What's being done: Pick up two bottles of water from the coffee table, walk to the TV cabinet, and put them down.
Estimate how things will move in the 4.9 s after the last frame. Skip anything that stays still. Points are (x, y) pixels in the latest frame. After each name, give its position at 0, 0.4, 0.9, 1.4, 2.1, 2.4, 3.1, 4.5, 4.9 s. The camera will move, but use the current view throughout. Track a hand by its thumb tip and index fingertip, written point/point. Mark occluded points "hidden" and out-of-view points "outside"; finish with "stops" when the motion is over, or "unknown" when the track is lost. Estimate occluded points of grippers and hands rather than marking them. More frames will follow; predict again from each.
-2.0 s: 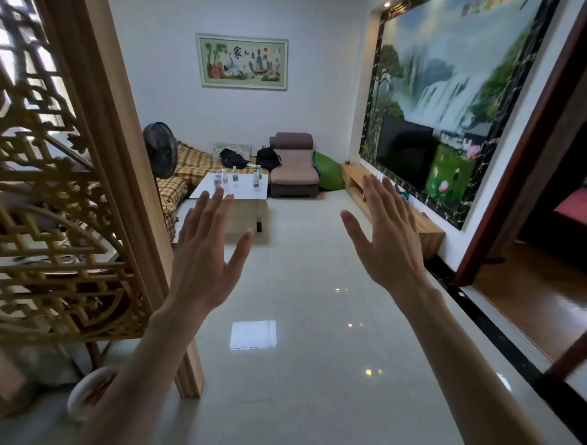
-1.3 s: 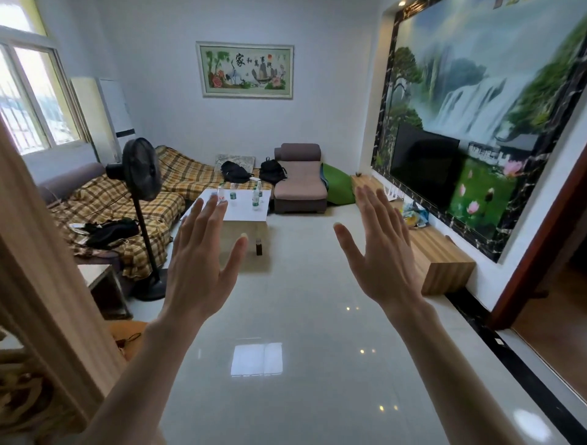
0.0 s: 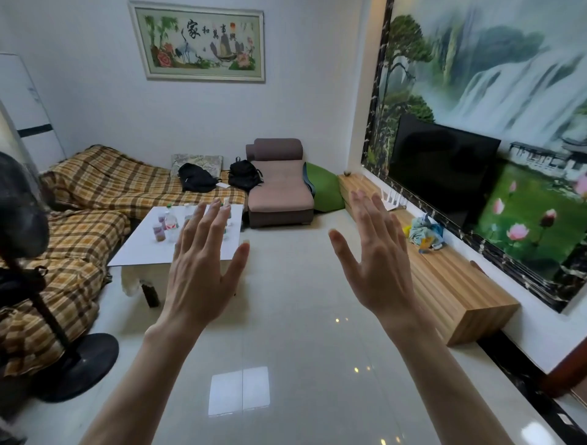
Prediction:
clear water bottle with green cap: hidden hidden hidden (223, 217) (223, 217) (223, 217) (223, 217) (223, 215) (220, 205)
clear water bottle with white-and-green cap: hidden (227, 217) (227, 217) (227, 217) (227, 217) (227, 217) (227, 217) (227, 218) (229, 204)
left hand: (243, 242)/(224, 206) (271, 179)/(260, 157) (264, 164)/(255, 150) (246, 157)/(239, 147) (246, 149)/(237, 144) (238, 149)/(229, 146) (219, 169)/(210, 168) (222, 204)/(220, 204) (219, 193)/(217, 193)
right hand: (336, 231)/(355, 193) (324, 171)/(335, 149) (303, 152)/(309, 139) (273, 146)/(278, 135) (263, 139)/(263, 132) (248, 139)/(246, 133) (222, 156)/(218, 151) (226, 196)/(224, 197) (226, 184)/(227, 183)

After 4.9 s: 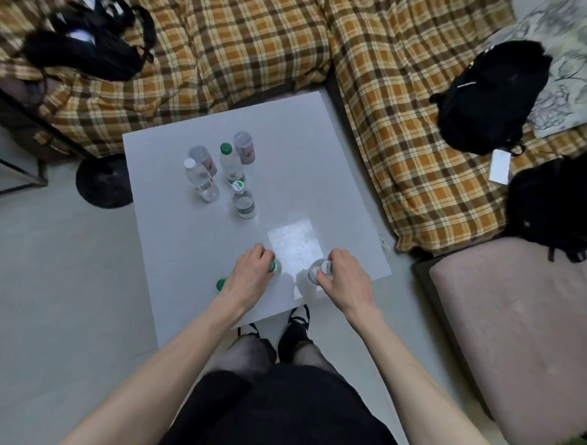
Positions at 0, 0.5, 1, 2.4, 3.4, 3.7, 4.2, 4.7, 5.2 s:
clear water bottle with green cap: (274, 267) (311, 253) (371, 366) outside hidden hidden outside outside outside
clear water bottle with white-and-green cap: (318, 273) (365, 283) (444, 424) outside hidden outside outside outside outside
left hand: (268, 269)/(269, 261) (314, 254)/(311, 244) (418, 405)/(403, 372) unknown
right hand: (324, 268)/(333, 267) (377, 284)/(389, 287) outside unknown

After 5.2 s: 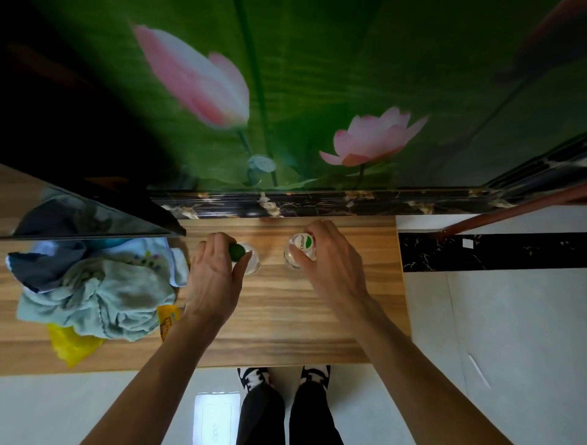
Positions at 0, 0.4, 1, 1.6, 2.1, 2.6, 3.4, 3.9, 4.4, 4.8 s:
clear water bottle with white-and-green cap: (298, 250) (289, 257) (271, 245) (273, 245) (273, 245) (273, 245) hidden hidden hidden hidden
left hand: (247, 253)/(232, 252) (256, 260)/(244, 254) (249, 244)/(235, 239) (240, 251)/(227, 235) (184, 294)/(147, 240) unknown
right hand: (291, 247)/(304, 234) (287, 257)/(293, 241) (265, 244)/(270, 221) (268, 254)/(276, 221) (251, 271)/(287, 179) unknown

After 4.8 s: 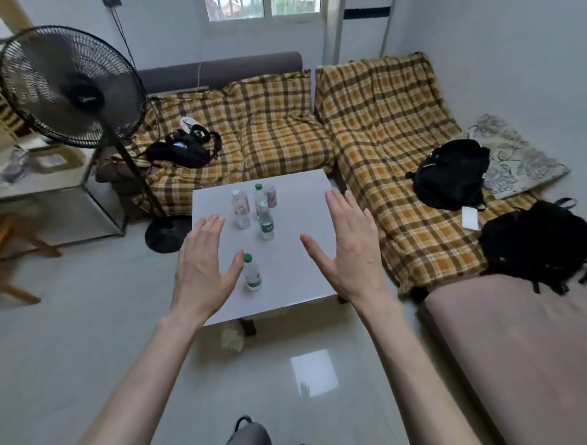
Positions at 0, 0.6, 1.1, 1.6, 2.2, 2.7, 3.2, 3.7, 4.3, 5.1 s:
clear water bottle with green cap: (251, 273) (251, 273) (251, 273) (252, 267) (247, 260) (239, 236) (195, 243) (89, 353) outside hidden
clear water bottle with white-and-green cap: (265, 221) (265, 221) (265, 221) (265, 221) (264, 215) (260, 218) (217, 217) (93, 296) outside hidden
left hand: (239, 251)/(218, 219) (244, 234)/(231, 218) (248, 247)/(241, 239) (249, 254)/(248, 249) (243, 246)/(239, 245) (235, 225)/(229, 223) (190, 232)/(182, 231) (67, 345)/(54, 349) outside unknown
right hand: (307, 232)/(333, 193) (279, 195)/(290, 170) (265, 199)/(272, 178) (262, 199)/(265, 182) (262, 205)/(260, 196) (258, 205)/(260, 202) (212, 206)/(213, 201) (72, 283)/(74, 272) outside unknown

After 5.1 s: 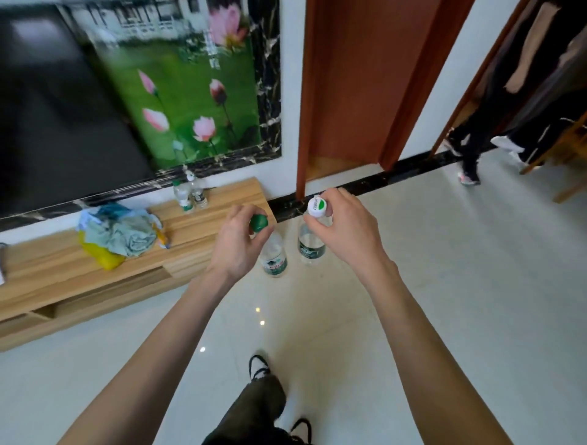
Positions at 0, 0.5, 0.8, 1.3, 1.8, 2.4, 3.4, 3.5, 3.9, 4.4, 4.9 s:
clear water bottle with green cap: (270, 248) (227, 189) (215, 171) (208, 159) (206, 167) (208, 186) (213, 196) stops
clear water bottle with white-and-green cap: (313, 231) (261, 183) (245, 164) (232, 153) (224, 159) (221, 181) (224, 193) stops
left hand: (271, 227)/(264, 220) (227, 162)/(219, 157) (212, 141)/(206, 137) (205, 132)/(200, 128) (202, 145)/(197, 140) (204, 168)/(201, 164) (206, 178)/(204, 173) (206, 177)/(204, 172) (208, 176)/(203, 169) (196, 152)/(187, 148) (162, 117)/(143, 112)
right hand: (307, 215)/(321, 209) (252, 157)/(259, 150) (236, 139)/(241, 131) (223, 125)/(226, 119) (216, 135)/(218, 130) (214, 164)/(213, 158) (215, 176)/(215, 171) (216, 176)/(215, 171) (217, 175)/(216, 165) (209, 149)/(210, 138) (178, 101)/(177, 80)

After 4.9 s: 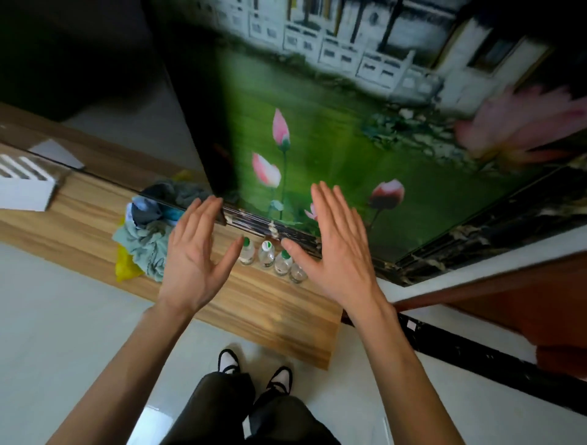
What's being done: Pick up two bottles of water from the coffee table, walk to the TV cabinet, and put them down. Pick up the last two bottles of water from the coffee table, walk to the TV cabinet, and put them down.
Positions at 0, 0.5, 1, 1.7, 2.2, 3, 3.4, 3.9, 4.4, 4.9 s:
left hand: (240, 238)/(220, 202) outside unknown
right hand: (286, 236)/(319, 183) outside unknown

